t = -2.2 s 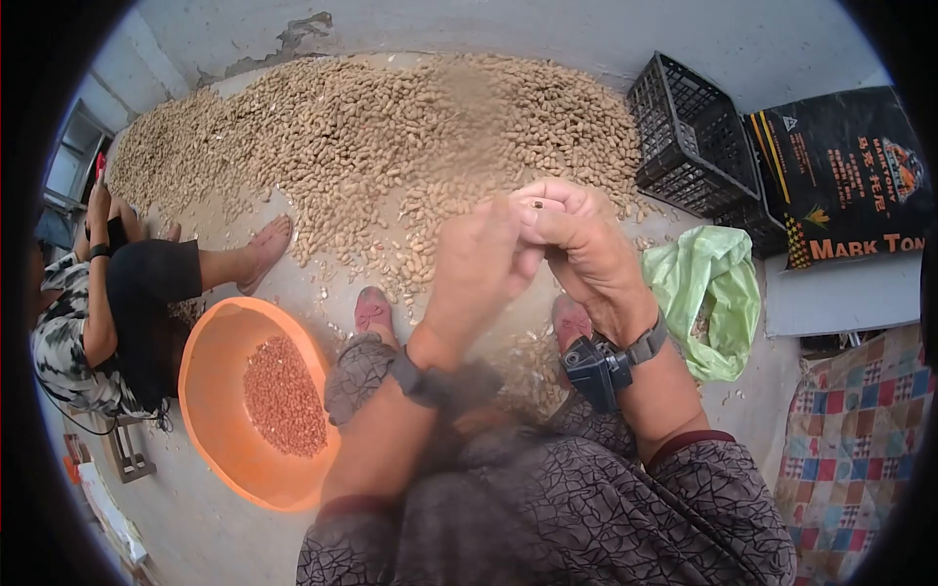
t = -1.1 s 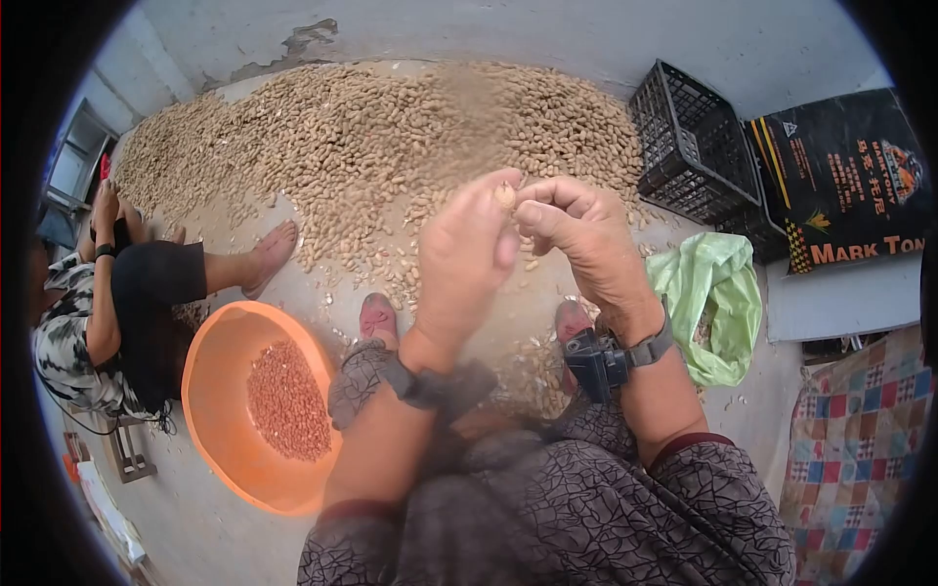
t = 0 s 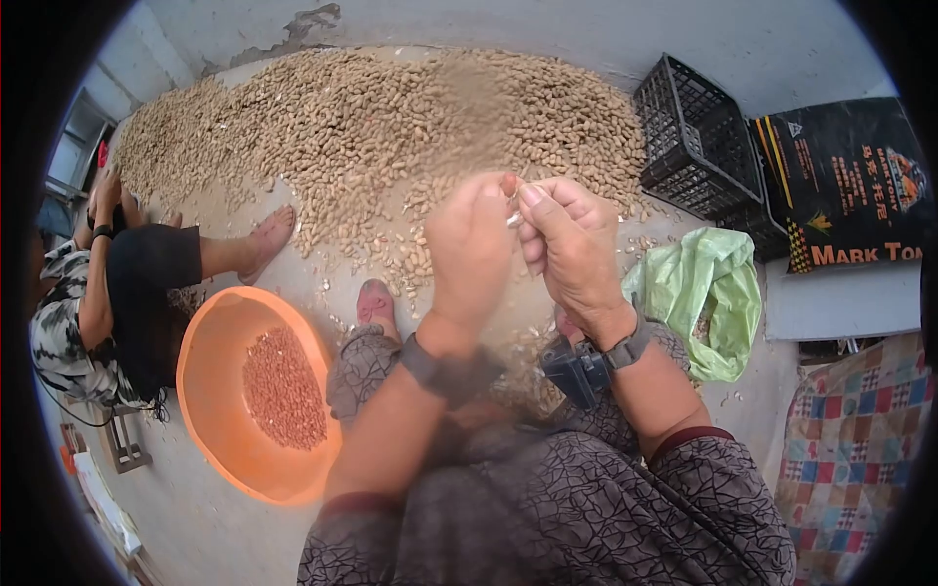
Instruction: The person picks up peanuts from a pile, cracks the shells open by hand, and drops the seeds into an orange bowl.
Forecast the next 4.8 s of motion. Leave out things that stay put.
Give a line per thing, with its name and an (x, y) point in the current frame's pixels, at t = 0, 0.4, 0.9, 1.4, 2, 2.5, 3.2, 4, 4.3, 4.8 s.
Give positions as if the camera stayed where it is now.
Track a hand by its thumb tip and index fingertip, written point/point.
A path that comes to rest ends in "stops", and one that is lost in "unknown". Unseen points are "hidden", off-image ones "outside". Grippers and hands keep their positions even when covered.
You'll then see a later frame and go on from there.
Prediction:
peanut pod: (514, 205) (521, 202) (524, 201) (523, 199) (520, 209) (516, 215) (525, 211) (525, 258) hidden hidden
handful of red peanut seeds: hidden hidden hidden hidden (496, 245) (492, 249) hidden hidden (390, 222) (353, 232)
left hand: (487, 186)/(509, 182) (493, 173)/(523, 167) (492, 170)/(531, 205) (511, 193)/(526, 225) (504, 206)/(533, 213) (494, 208)/(532, 208) (510, 213)/(522, 234) (453, 182)/(477, 196) (384, 183)/(417, 198) (340, 199)/(374, 205)
right hand: (525, 188)/(516, 205) (537, 185)/(520, 194) (535, 212)/(538, 206) (534, 210)/(536, 201) (531, 226)/(518, 202) (531, 226)/(514, 204) (534, 219)/(519, 195) (539, 236)/(535, 244) (532, 249)/(542, 260) (534, 250)/(542, 255)

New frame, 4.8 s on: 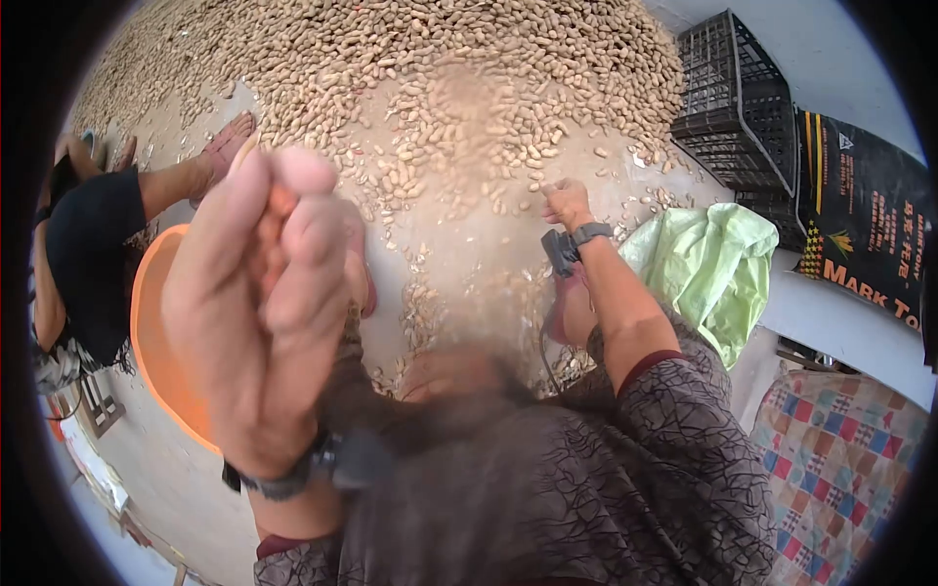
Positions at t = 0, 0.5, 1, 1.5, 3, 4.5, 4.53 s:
handful of red peanut seeds: (273, 234) (318, 205) hidden hidden hidden hidden hidden
peanut pod: hidden hidden hidden (554, 168) (498, 151) (688, 208) (693, 213)
peanut pod: hidden hidden hidden hidden (534, 189) (713, 258) (728, 265)
left hand: (247, 157)/(313, 170) (279, 145)/(326, 185) (306, 142)/(344, 184) (293, 152)/(336, 192) (87, 292)/(102, 290) (713, 230)/(713, 173) (715, 241)/(716, 176)
right hand: (542, 185)/(550, 190) (531, 180)/(542, 179) (543, 147)/(546, 163) (559, 149)/(549, 150) (521, 149)/(488, 150) (757, 223)/(696, 167) (760, 236)/(696, 172)

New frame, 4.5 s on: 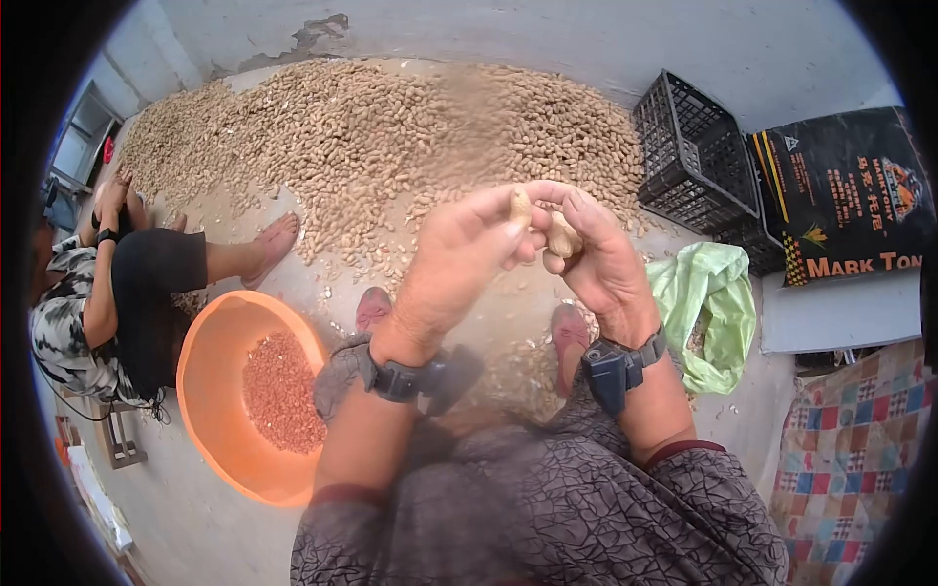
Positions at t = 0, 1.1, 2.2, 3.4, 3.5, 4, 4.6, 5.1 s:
peanut pod: (520, 207) (557, 225) (534, 212) (550, 217) (546, 216) (534, 194) (551, 214) (544, 224)
left hand: (523, 210)/(537, 191) (565, 243)/(585, 233) (522, 210)/(548, 207) (540, 226)/(547, 227) (539, 226)/(545, 225) (512, 207)/(524, 195) (538, 222)/(547, 206) (540, 225)/(540, 225)
right hand: (563, 206)/(535, 194) (575, 218)/(546, 243) (548, 218)/(536, 226) (561, 217)/(558, 221) (563, 217)/(561, 222) (575, 254)/(570, 258) (558, 230)/(553, 230) (545, 244)/(545, 246)

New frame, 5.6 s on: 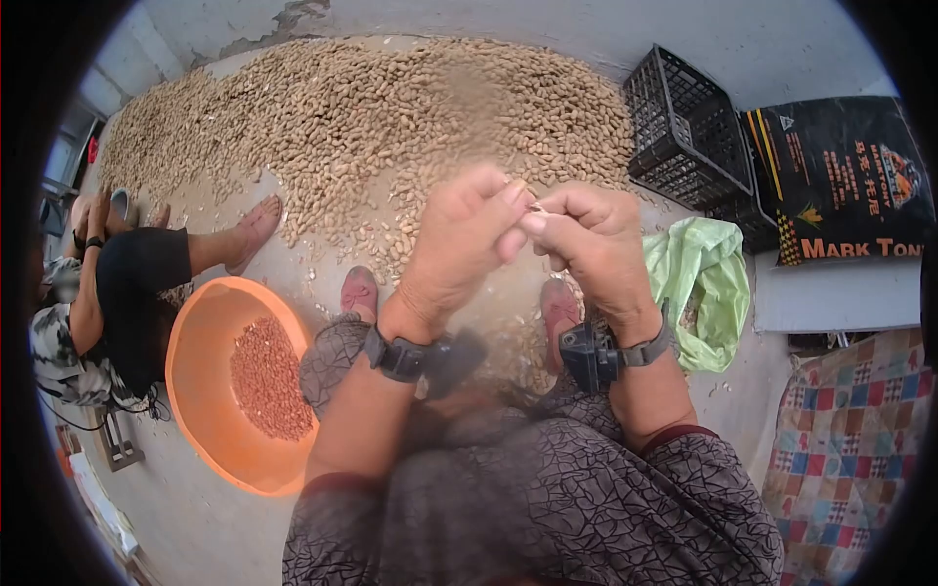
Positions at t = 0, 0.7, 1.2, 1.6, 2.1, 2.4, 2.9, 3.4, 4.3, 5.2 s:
peanut pod: (531, 201) (542, 206) (528, 262) hidden hidden hidden hidden hidden hidden hidden
peanut pod: hidden hidden hidden (552, 237) (536, 227) (501, 190) (510, 205) (517, 206) hidden (509, 188)
peanut pod: hidden hidden hidden (560, 255) (549, 250) (548, 235) hidden hidden hidden hidden
left hand: (523, 195)/(526, 208) (527, 194)/(553, 183) (488, 189)/(516, 199) (515, 217)/(535, 210) (525, 221)/(533, 229) (475, 181)/(493, 187) (485, 193)/(502, 206) (516, 215)/(535, 193) (543, 222)/(571, 194) (503, 187)/(534, 197)
right hand: (533, 217)/(531, 228) (545, 208)/(531, 205) (543, 248)/(532, 251) (541, 185)/(522, 224) (543, 179)/(511, 212) (545, 175)/(521, 200) (529, 212)/(518, 190) (542, 195)/(531, 172) (550, 198)/(516, 202) (517, 214)/(514, 193)

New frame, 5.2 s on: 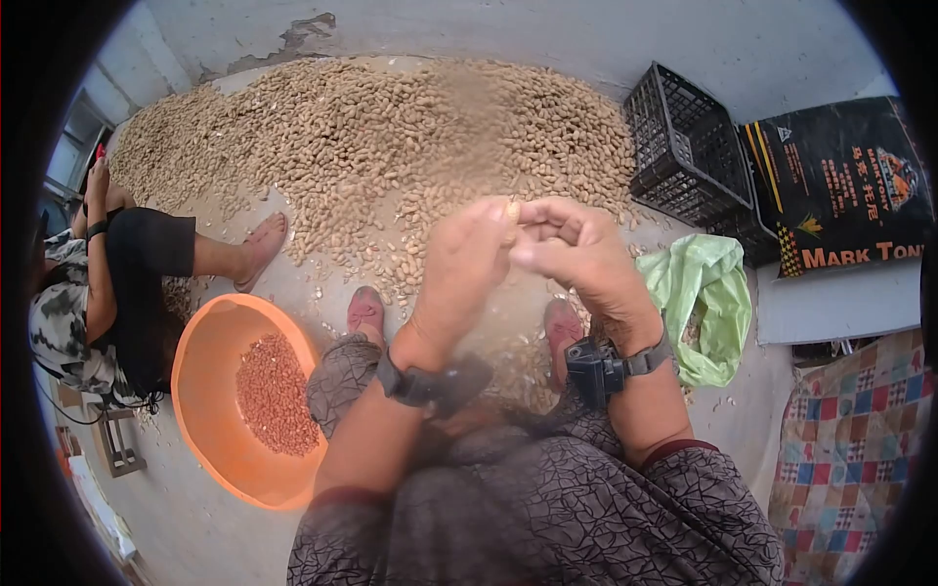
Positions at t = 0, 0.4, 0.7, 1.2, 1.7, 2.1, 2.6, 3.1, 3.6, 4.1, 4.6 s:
peanut pod: (511, 212) (522, 209) (511, 219) (504, 219) (521, 241) (530, 255) hidden hidden hidden hidden hidden
peanut pod: hidden hidden hidden hidden hidden hidden (569, 263) (531, 241) (534, 233) stops
left hand: (506, 212)/(535, 221) (517, 221)/(536, 206) (494, 215)/(522, 210) (512, 238)/(505, 245) (517, 234)/(530, 241) (512, 249)/(537, 246) (557, 252)/(567, 243) (521, 226)/(541, 239) (530, 238)/(554, 230) (527, 231)/(563, 239) (524, 228)/(550, 208)
right hand: (519, 237)/(517, 218) (533, 210)/(530, 231) (519, 221)/(514, 235) (512, 247)/(518, 249) (533, 232)/(533, 230) (534, 248)/(526, 239) (583, 184)/(538, 216) (536, 220)/(521, 223) (523, 241)/(511, 227) (534, 230)/(502, 237) (524, 236)/(503, 222)

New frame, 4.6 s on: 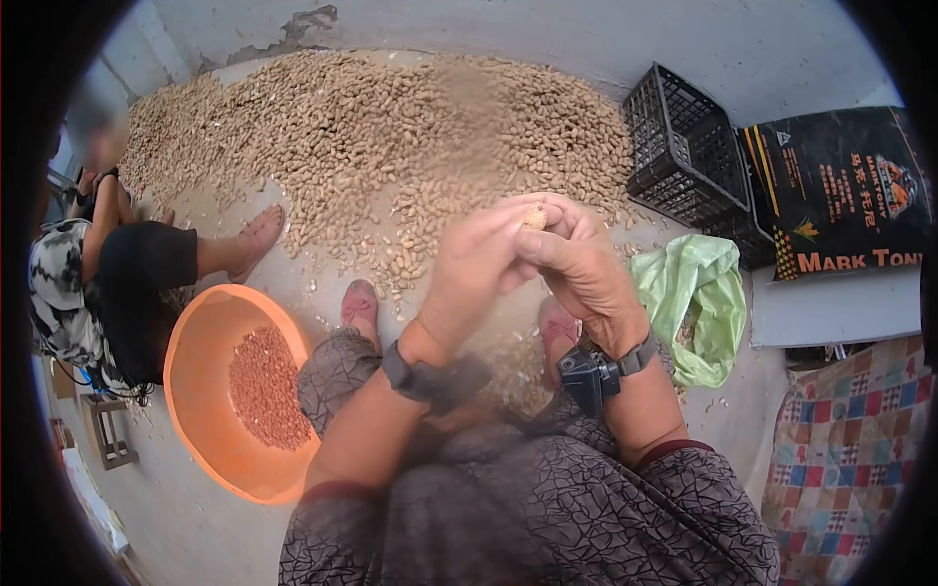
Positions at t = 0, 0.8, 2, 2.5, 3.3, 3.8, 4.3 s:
peanut pod: (533, 218) (526, 218) (504, 232) (503, 232) (528, 237) stops
left hand: (524, 220)/(549, 202) (514, 217)/(518, 215) (486, 202)/(510, 234) (490, 200)/(525, 228) (520, 226)/(522, 227) (513, 222)/(514, 221) (518, 228)/(517, 225)
right hand: (523, 228)/(502, 215) (543, 199)/(539, 215) (506, 240)/(510, 238) (513, 218)/(510, 231) (535, 199)/(542, 235) stops

